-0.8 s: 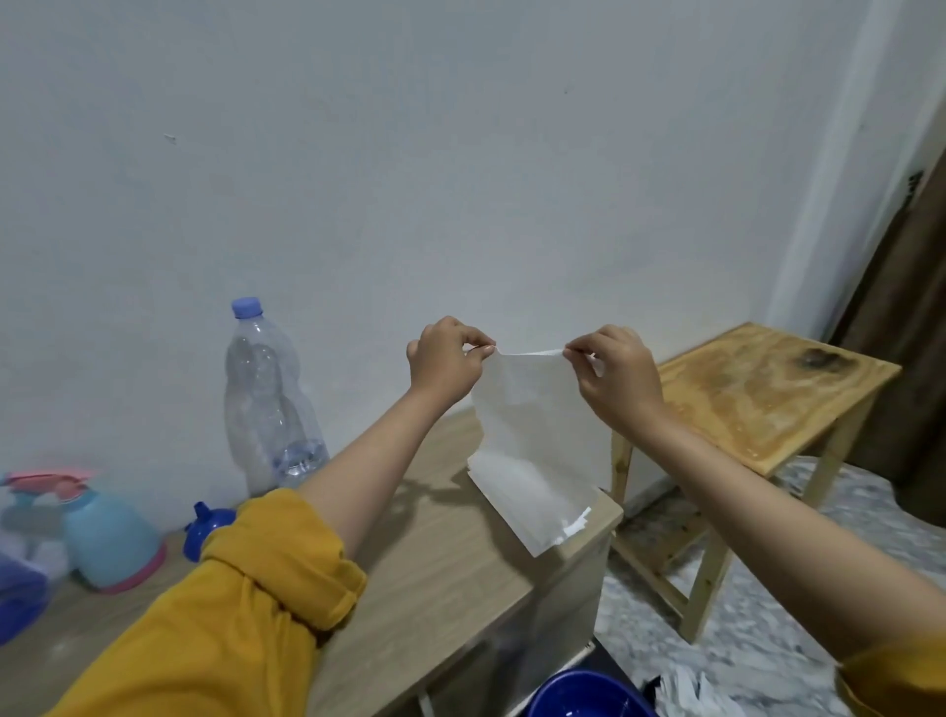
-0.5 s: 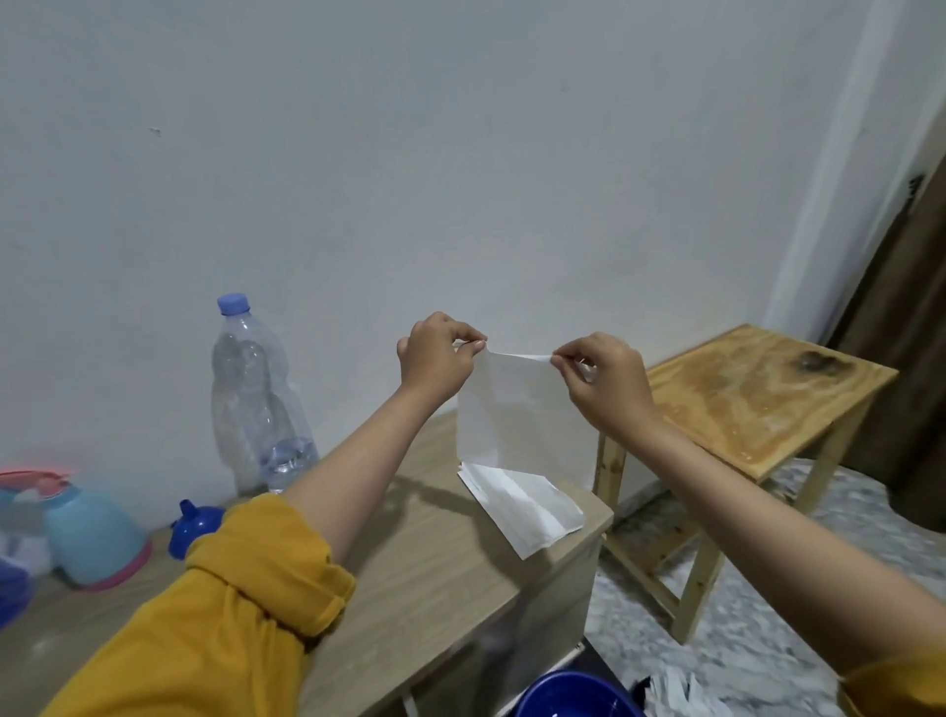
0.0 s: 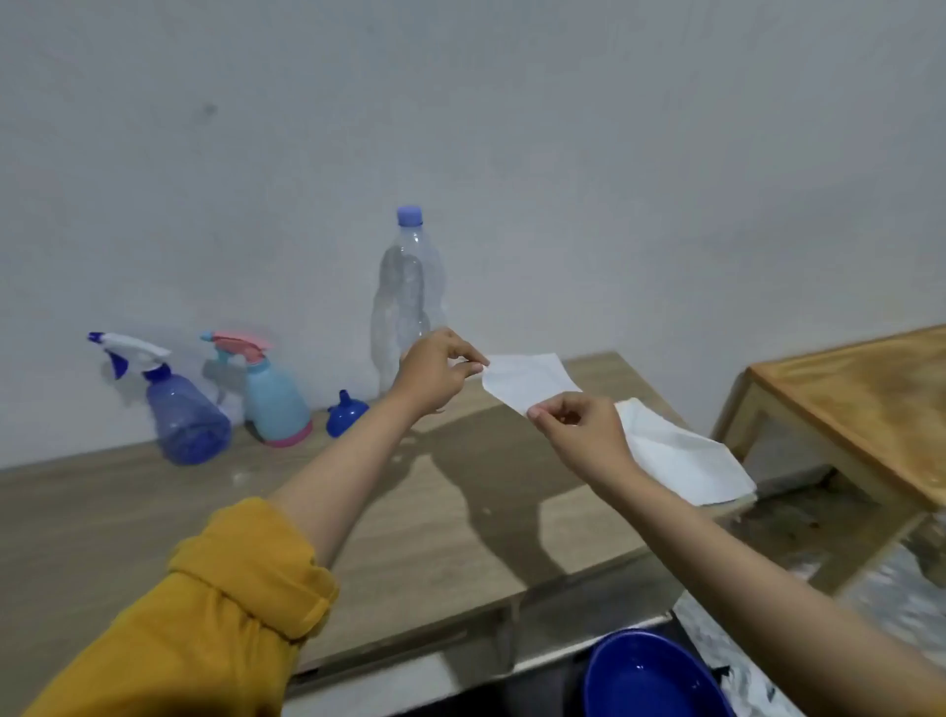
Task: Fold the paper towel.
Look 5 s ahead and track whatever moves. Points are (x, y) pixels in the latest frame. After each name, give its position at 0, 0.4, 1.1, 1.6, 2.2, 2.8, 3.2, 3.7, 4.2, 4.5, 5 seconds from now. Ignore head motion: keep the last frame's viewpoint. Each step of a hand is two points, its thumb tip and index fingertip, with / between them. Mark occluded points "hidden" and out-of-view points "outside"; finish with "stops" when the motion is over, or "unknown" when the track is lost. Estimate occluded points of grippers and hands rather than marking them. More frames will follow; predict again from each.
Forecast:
white paper towel sheet: (535, 387) (291, 449) outside outside (108, 586) (293, 559) (355, 556) (430, 550) (525, 525) (543, 495) (537, 535)
left hand: (481, 366)/(493, 366) (214, 435)/(224, 432) outside outside (82, 591)/(91, 544) (278, 562)/(279, 517) (343, 562)/(343, 520) (416, 553)/(412, 511) (514, 523)/(509, 484) (538, 488)/(536, 457) (523, 532)/(528, 496)
right hand: (533, 411)/(532, 423) (241, 489)/(239, 502) outside outside/(10, 556) (101, 575)/(142, 524) (295, 551)/(316, 505) (360, 553)/(369, 505) (443, 544)/(443, 499) (542, 521)/(541, 481) (551, 494)/(554, 458) (549, 534)/(557, 495)

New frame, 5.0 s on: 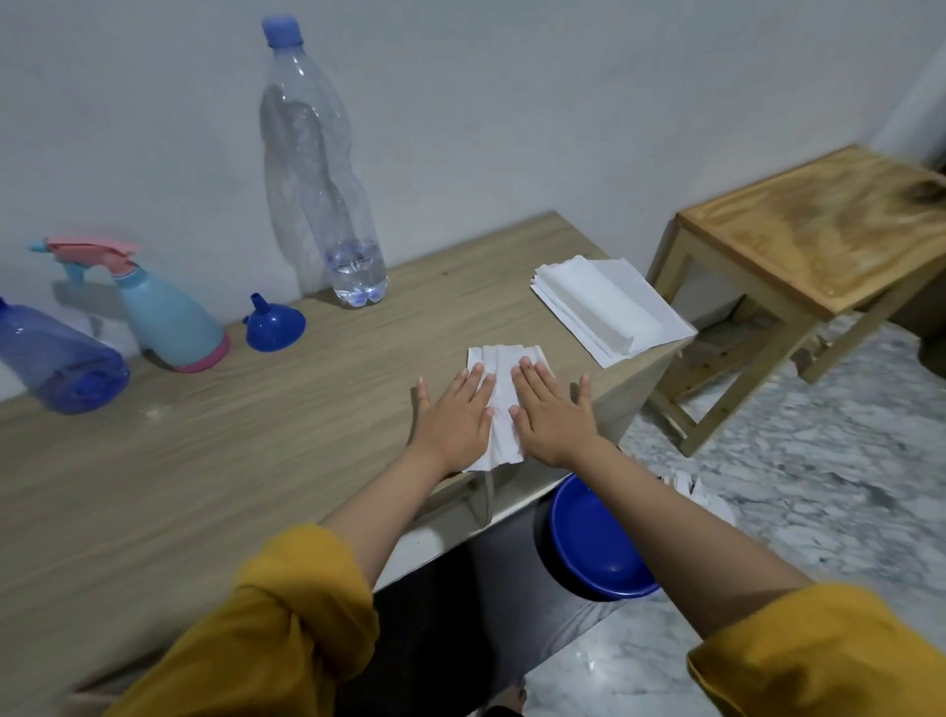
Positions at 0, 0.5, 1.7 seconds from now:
white paper towel sheet: (503, 405) (519, 471) (794, 477)
left hand: (489, 405)/(488, 370) (492, 479)/(504, 463) (799, 456)/(787, 454)
right hand: (515, 402)/(518, 364) (568, 464)/(544, 450) (811, 494)/(795, 475)

